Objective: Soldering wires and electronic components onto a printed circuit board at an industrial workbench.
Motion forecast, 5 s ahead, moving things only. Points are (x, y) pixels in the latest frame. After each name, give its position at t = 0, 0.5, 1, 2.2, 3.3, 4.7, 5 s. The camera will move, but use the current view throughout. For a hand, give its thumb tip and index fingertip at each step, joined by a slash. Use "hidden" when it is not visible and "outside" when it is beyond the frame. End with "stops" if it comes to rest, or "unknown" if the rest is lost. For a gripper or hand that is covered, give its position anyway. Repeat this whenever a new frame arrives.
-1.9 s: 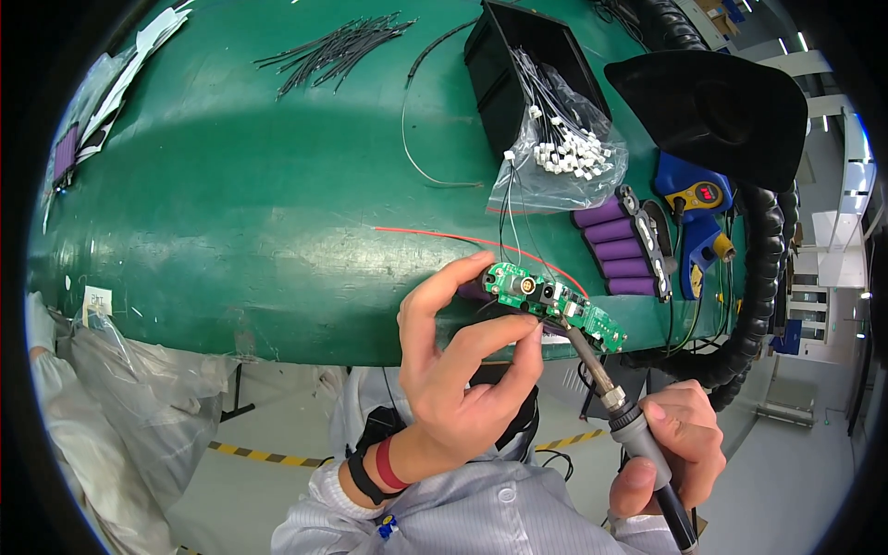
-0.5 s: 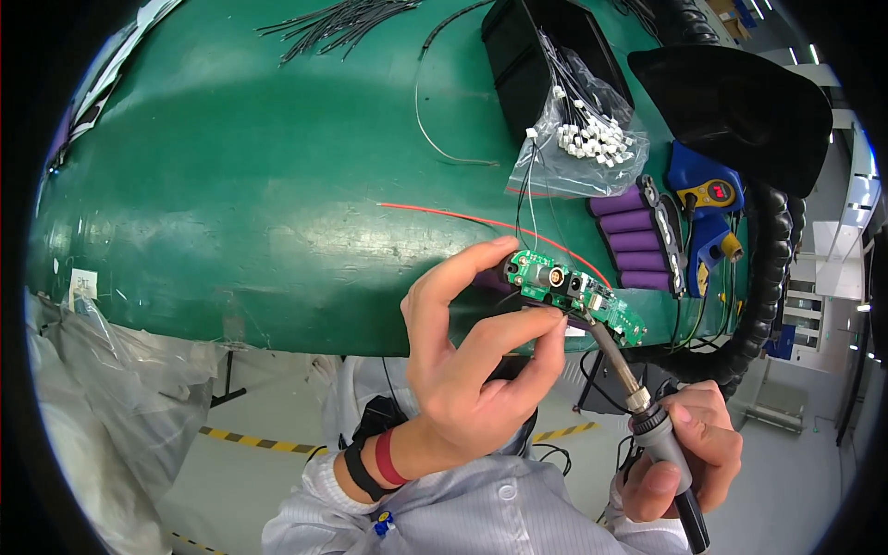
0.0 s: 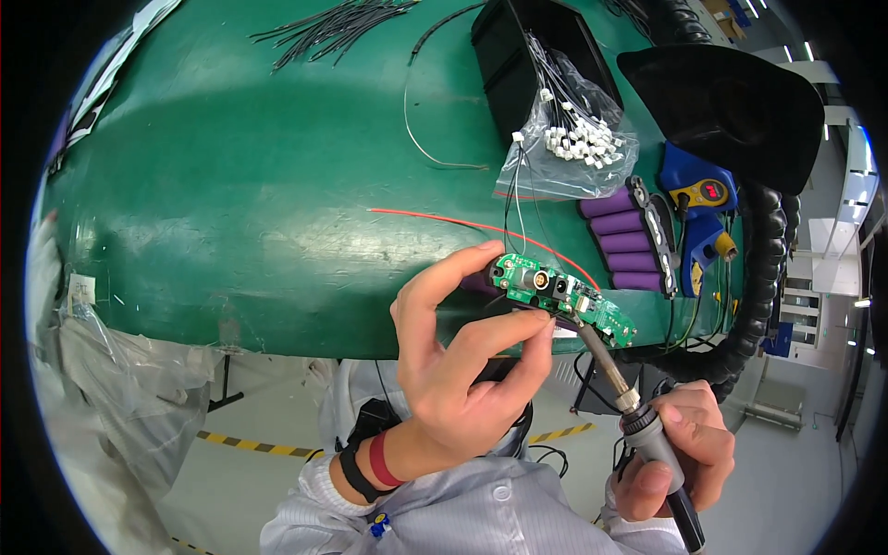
soldering iron with grey grip: (647, 434) (656, 443) (667, 452) (677, 345) (668, 343) (751, 366) (719, 346)
purple battery pack with green circuit board and wires: (559, 297) (557, 296) (559, 296) (543, 307) (526, 302) (514, 300) (514, 300)
left hand: (532, 326)/(535, 312) (532, 326)/(535, 312) (532, 327)/(534, 318) (521, 331)/(518, 318) (493, 331)/(480, 314) (547, 366)/(510, 384) (551, 341)/(520, 358)
right hand: (630, 469)/(669, 412) (640, 485)/(677, 424) (649, 496)/(686, 428) (577, 362)/(615, 375) (561, 355)/(608, 365) (703, 377)/(710, 350) (686, 339)/(704, 315)

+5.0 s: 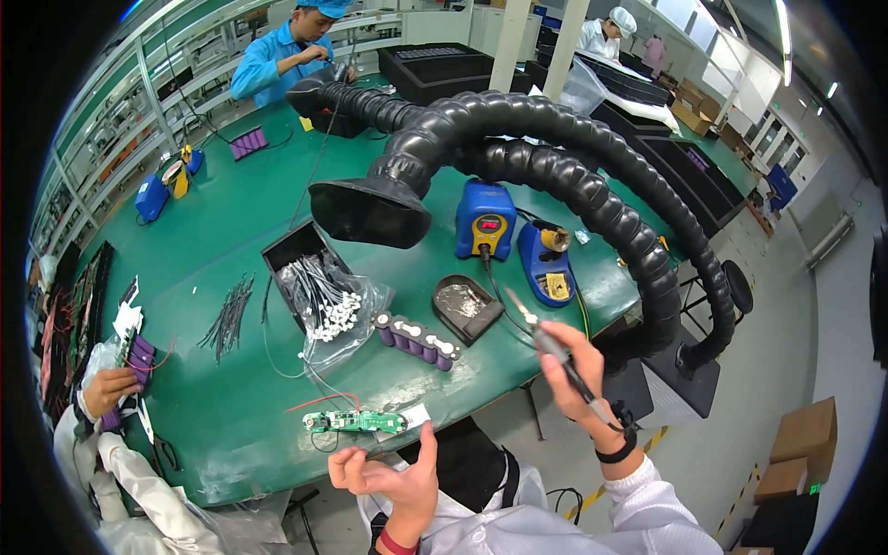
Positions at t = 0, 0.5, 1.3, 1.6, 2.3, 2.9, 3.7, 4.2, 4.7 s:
soldering iron with grey grip: (549, 344) (592, 281) (561, 245) stops
purple battery pack with green circuit board and wires: (355, 423) (353, 423) (345, 428) (340, 435) (323, 432) (312, 424) stops
left hand: (425, 428)/(358, 452) (403, 426)/(352, 445) (383, 443)/(360, 453) (375, 454)/(345, 463) (320, 457)/(291, 439) (301, 447)/(281, 422) (313, 484)/(313, 486) (335, 469)/(329, 458) (331, 463)/(323, 463)
right hand: (543, 353)/(544, 322) (587, 281)/(592, 269) (403, 408)/(393, 375) (366, 386)/(356, 377) (383, 418)/(373, 398) (378, 466)/(365, 459) (356, 451)/(350, 442) (347, 464)/(340, 455) (355, 462)/(334, 451)

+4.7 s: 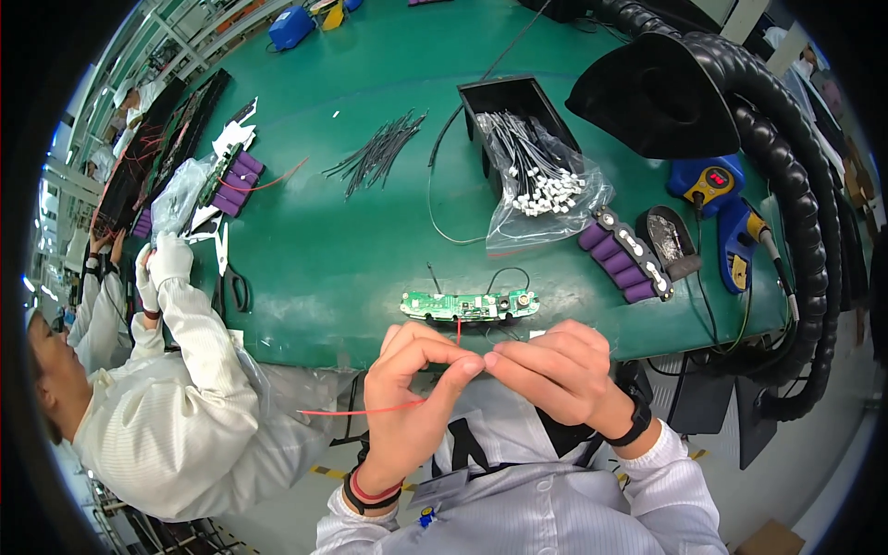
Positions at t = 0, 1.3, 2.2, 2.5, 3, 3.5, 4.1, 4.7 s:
purple battery pack with green circuit board and wires: (469, 307) (474, 307) (480, 303) (487, 301) (489, 300) (484, 297) (481, 294) (489, 308)
left hand: (475, 365)/(466, 361) (452, 303)/(434, 266) (456, 294)/(435, 248) (460, 293)/(438, 243) (465, 290)/(442, 241) (462, 288)/(440, 240) (464, 290)/(441, 242) (461, 321)/(446, 305)
right hand: (508, 373)/(496, 355) (514, 307)/(525, 298) (514, 316)/(528, 309) (515, 312)/(520, 304) (526, 302)/(522, 288) (532, 314)/(542, 297) (528, 305)/(525, 291) (526, 390)/(522, 360)

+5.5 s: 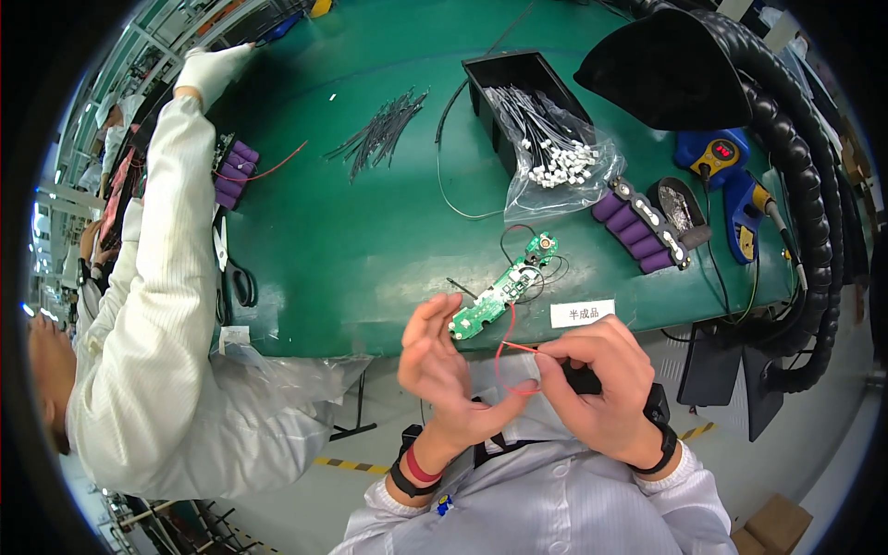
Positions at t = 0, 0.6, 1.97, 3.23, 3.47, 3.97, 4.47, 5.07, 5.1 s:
soldering iron with grey grip: (774, 214) (774, 214) (774, 214) (774, 214) (774, 214) (774, 214) (774, 214) (724, 300) (726, 293)
purple battery pack with green circuit board and wires: (505, 289) (502, 291) (516, 288) (533, 285) (532, 283) (532, 281) (517, 286) (529, 280) (530, 279)
left hand: (535, 375)/(432, 337) (428, 340)/(414, 283) (362, 256)/(382, 259) (461, 310)/(460, 301) (455, 298)/(452, 291) (457, 296)/(454, 289) (443, 302)/(443, 291) stops
right hand: (544, 359)/(551, 349) (503, 341)/(510, 340) (601, 226)/(562, 216) (556, 305)/(558, 263) (551, 306)/(555, 251) (737, 300)/(745, 267) (768, 217)/(768, 216) (719, 281)/(726, 252) (725, 281)/(734, 253)

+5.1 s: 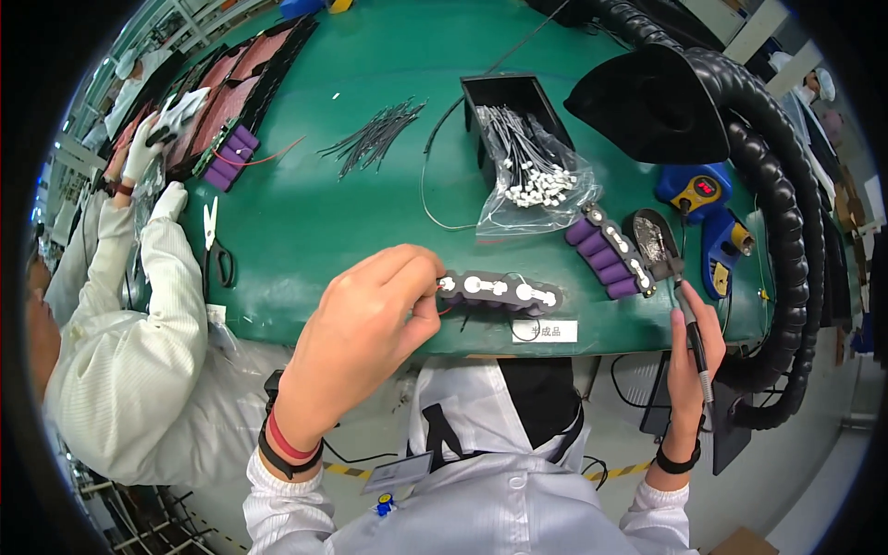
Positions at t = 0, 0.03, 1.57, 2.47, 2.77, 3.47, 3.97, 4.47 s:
soldering iron with grey grip: (692, 333) (695, 327) (498, 377) (494, 377) (496, 373) (490, 372) (488, 368) (503, 370)
left hand: (417, 302)/(416, 293) (418, 303)/(418, 294) (430, 303)/(433, 285) stops
right hand: (690, 315)/(700, 288) (696, 316)/(708, 290) (504, 370)/(510, 342) (508, 371)/(509, 341) (509, 371)/(516, 339) (507, 369)/(514, 340) (506, 370)/(510, 337) (513, 377)/(524, 341)

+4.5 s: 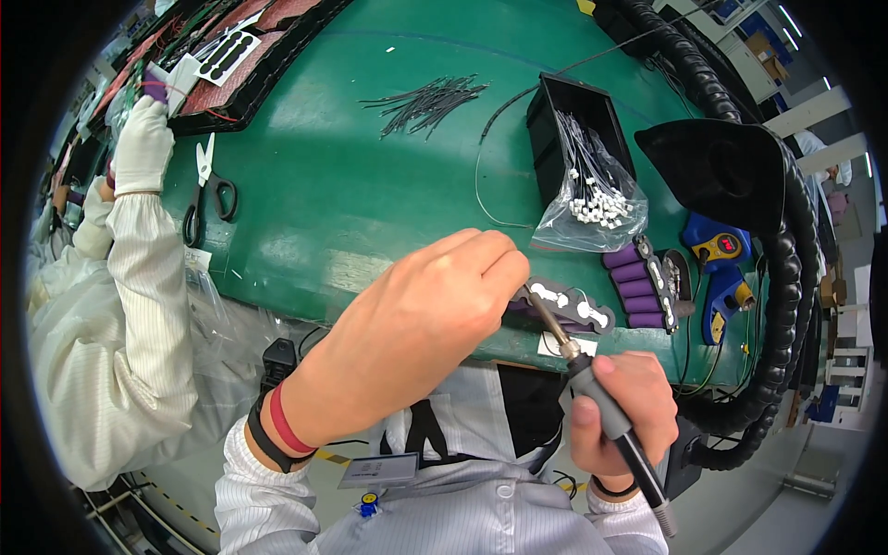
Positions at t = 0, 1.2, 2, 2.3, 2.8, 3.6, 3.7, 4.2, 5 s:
soldering iron with grey grip: (597, 391) (760, 342) (760, 319) stops
purple battery pack with green circuit board and wires: (554, 302) (548, 304) (548, 304) (534, 305) (379, 264) (307, 188) (316, 201) (316, 201) hidden
purple battery pack with green circuit board and wires: (150, 87) (150, 87) (150, 87) (150, 87) (150, 87) (150, 87) (150, 87) (150, 87) (295, 28)
left hand: (480, 304)/(498, 280) (464, 295)/(475, 285) (476, 294)/(485, 280) (438, 277)/(449, 240) (348, 259)/(332, 201) (262, 183)/(273, 152) (275, 196)/(283, 170) (334, 296)/(331, 287) (310, 283)/(287, 242)
right hand: (565, 393)/(594, 360) (753, 333)/(757, 334) (546, 326)/(572, 287) (548, 313)/(548, 296) (411, 273)/(380, 263) (345, 207)/(293, 248) (368, 220)/(321, 258) (351, 69)/(365, 73) (309, 63)/(328, 52)

